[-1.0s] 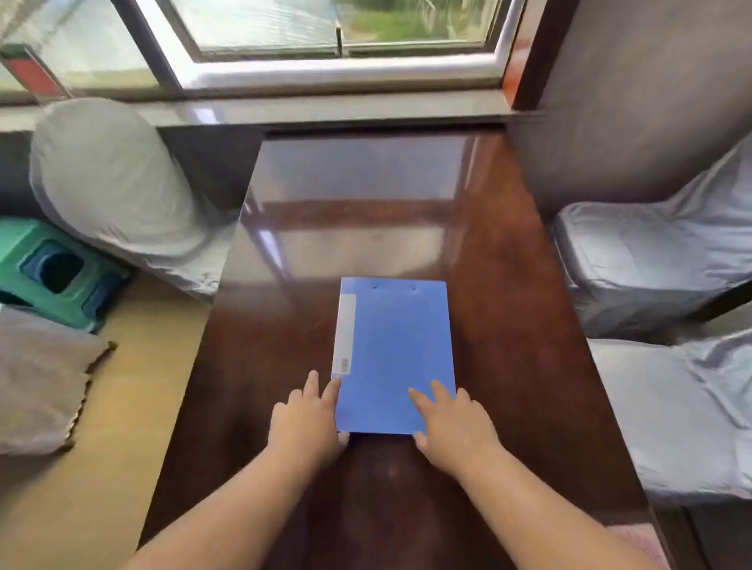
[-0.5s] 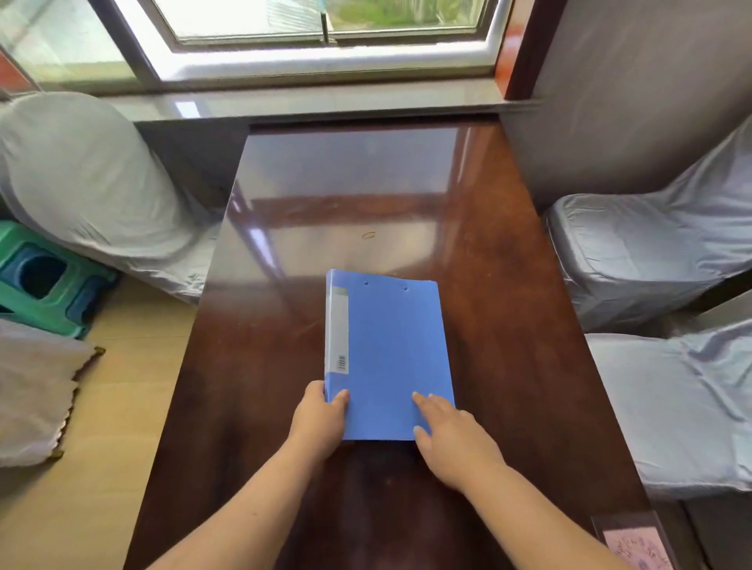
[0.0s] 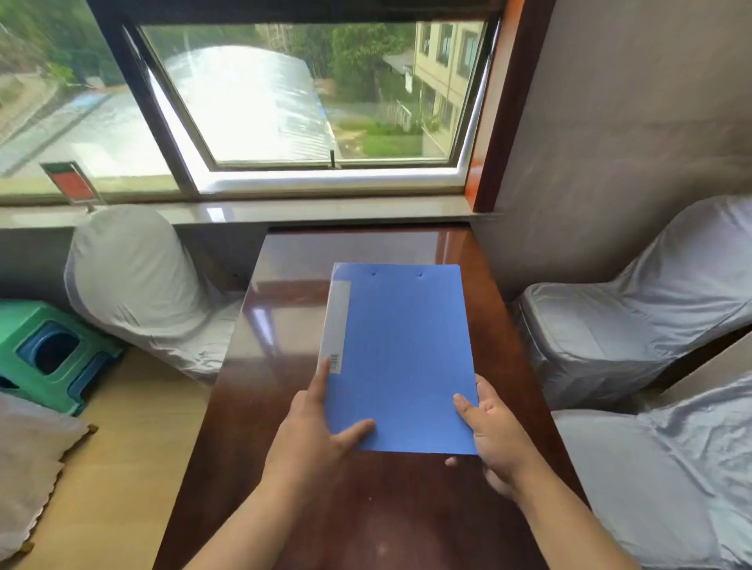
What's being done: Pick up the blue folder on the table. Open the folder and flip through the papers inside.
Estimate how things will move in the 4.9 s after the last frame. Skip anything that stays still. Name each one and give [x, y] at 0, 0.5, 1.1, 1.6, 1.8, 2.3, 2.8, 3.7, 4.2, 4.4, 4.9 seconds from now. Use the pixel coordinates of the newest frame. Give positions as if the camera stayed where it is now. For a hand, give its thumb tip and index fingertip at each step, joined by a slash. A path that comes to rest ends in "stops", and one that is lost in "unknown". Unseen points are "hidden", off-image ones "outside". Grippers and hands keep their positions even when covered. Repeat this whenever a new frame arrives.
blue folder: [399, 356] [409, 346] [326, 307] [345, 310] [329, 315] [323, 310] [340, 303] [340, 294] [343, 299] [332, 301] [326, 299]
orange-bordered menu sheet: hidden hidden [419, 313] [428, 310] [410, 317] [416, 296] [291, 293] [273, 273] hidden hidden hidden
orange-bordered menu sheet: hidden hidden hidden hidden hidden hidden [425, 304] [382, 278] [290, 295] [278, 293] [269, 290]
white sheet with drink pictures on one side: hidden hidden hidden hidden hidden hidden hidden [450, 314] [437, 297] [426, 296] [422, 263]
left hand: [372, 423]/[323, 352] [388, 472]/[319, 349] [290, 377]/[291, 388] [296, 394]/[285, 448] [395, 406]/[363, 377] [383, 377]/[381, 387] [245, 365]/[253, 381] [332, 347]/[335, 359] [279, 367]/[260, 374] [415, 401]/[391, 375] [382, 362]/[381, 378]
right hand: [455, 398]/[448, 377] [484, 381]/[458, 366] [488, 371]/[470, 354] [492, 366]/[478, 354] [472, 373]/[457, 364] [480, 375]/[457, 360] [499, 366]/[475, 355] [501, 355]/[475, 340] [505, 357]/[481, 340] [491, 359]/[463, 345] [501, 356]/[474, 341]

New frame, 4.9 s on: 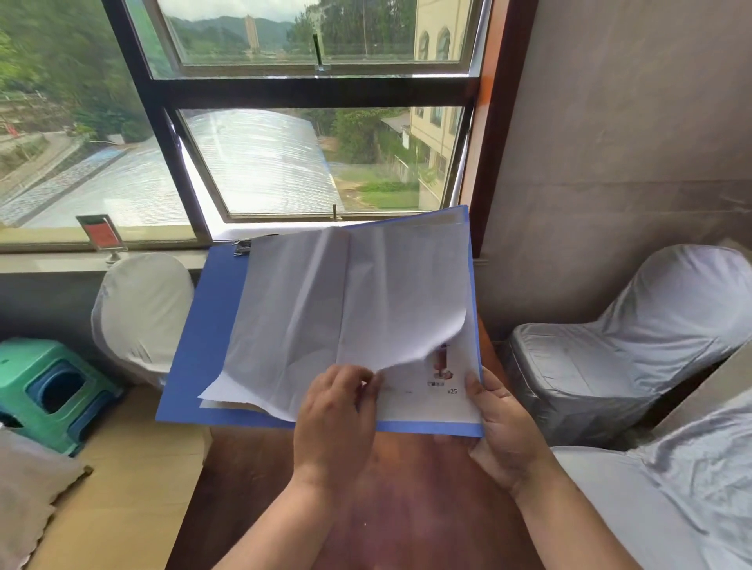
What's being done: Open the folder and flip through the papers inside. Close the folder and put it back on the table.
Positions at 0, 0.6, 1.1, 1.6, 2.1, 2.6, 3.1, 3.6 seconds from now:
blue folder: [329, 329] [348, 318] [341, 320] [393, 319] [386, 323] [392, 492] outside outside
white sheet with drink pictures on one side: [403, 300] [305, 314] [296, 318] hidden hidden hidden hidden hidden
left hand: [372, 377]/[372, 390] [282, 385]/[286, 409] [264, 388]/[272, 412] [360, 408]/[319, 340] [330, 380]/[313, 365] [341, 551]/[324, 546] outside outside
right hand: [466, 373]/[446, 362] [486, 371]/[464, 357] [481, 372]/[459, 358] [448, 382]/[437, 357] [457, 364]/[435, 352] [449, 542]/[445, 541] outside outside

